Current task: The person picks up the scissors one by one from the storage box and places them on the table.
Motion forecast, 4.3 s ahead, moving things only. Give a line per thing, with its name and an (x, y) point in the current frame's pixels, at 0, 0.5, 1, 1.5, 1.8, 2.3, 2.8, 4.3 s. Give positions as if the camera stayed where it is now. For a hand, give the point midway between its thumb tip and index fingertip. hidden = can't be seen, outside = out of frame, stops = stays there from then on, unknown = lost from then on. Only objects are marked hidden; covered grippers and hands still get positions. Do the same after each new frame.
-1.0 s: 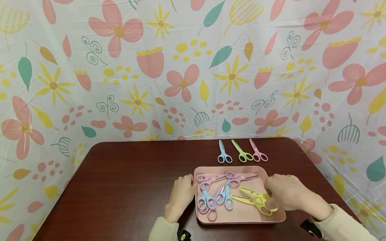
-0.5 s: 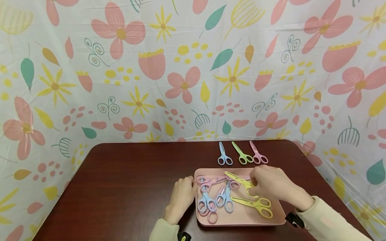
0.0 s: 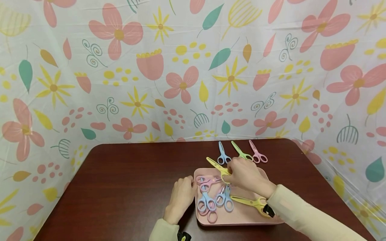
yellow scissors: (221, 169) (210, 155) (206, 151) (203, 150) (202, 151) (202, 150) (201, 150) (203, 154)
right hand: (237, 176) (225, 162) (217, 156) (210, 154) (210, 154) (209, 156) (209, 154) (263, 163)

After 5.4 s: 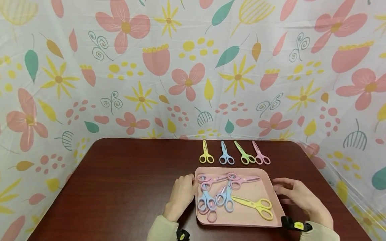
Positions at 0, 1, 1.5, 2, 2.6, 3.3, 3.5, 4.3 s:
pink scissors: (241, 180) (241, 180) (241, 180) (241, 180) (241, 180) (241, 180) (241, 180) (250, 185)
left hand: (201, 183) (201, 183) (201, 182) (201, 182) (213, 174) (236, 179) (242, 181) (248, 183)

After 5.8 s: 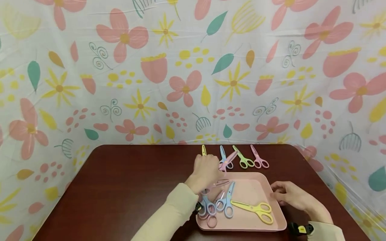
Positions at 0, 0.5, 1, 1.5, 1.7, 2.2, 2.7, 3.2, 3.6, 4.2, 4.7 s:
pink scissors: (226, 163) (203, 157) (193, 155) (191, 156) stops
left hand: (224, 172) (205, 165) (197, 163) (196, 164) (196, 165) (195, 164) (194, 164) (194, 164) (196, 161) (205, 164) (215, 179)

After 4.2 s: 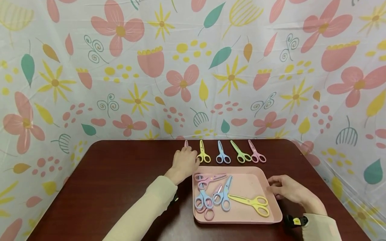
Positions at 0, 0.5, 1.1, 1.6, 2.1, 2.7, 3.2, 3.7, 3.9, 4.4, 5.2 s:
pink scissors: (209, 179) (209, 179) (209, 179) (211, 182) (211, 182) (213, 175) (211, 164) (191, 151) (183, 149) (170, 149) (170, 149)
left hand: (203, 158) (213, 173) (210, 180) (210, 184) (208, 185) (209, 181) (210, 174) (194, 162) (187, 159) (176, 157) (175, 157)

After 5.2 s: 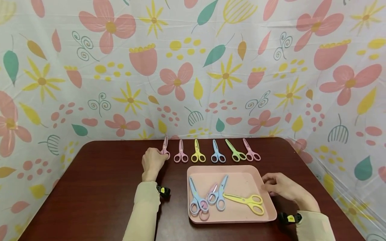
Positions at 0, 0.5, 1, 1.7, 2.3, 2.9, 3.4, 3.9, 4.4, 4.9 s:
left hand: (170, 157) (171, 159) (171, 159) (172, 153) (187, 157) (217, 175) (226, 198) (225, 199) (224, 202) (222, 203)

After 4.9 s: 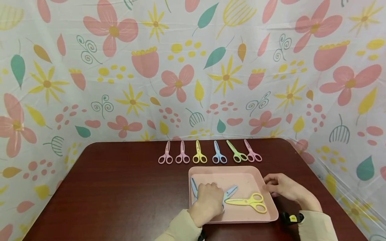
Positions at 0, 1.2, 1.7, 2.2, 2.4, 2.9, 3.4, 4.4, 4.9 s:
light blue scissors: (225, 198) (214, 181) (197, 168) (180, 157) (174, 155) (165, 150) (156, 150) (150, 153) (150, 154)
left hand: (223, 203) (215, 188) (198, 175) (181, 167) (178, 164) (170, 160) (162, 159) (154, 161) (155, 161)

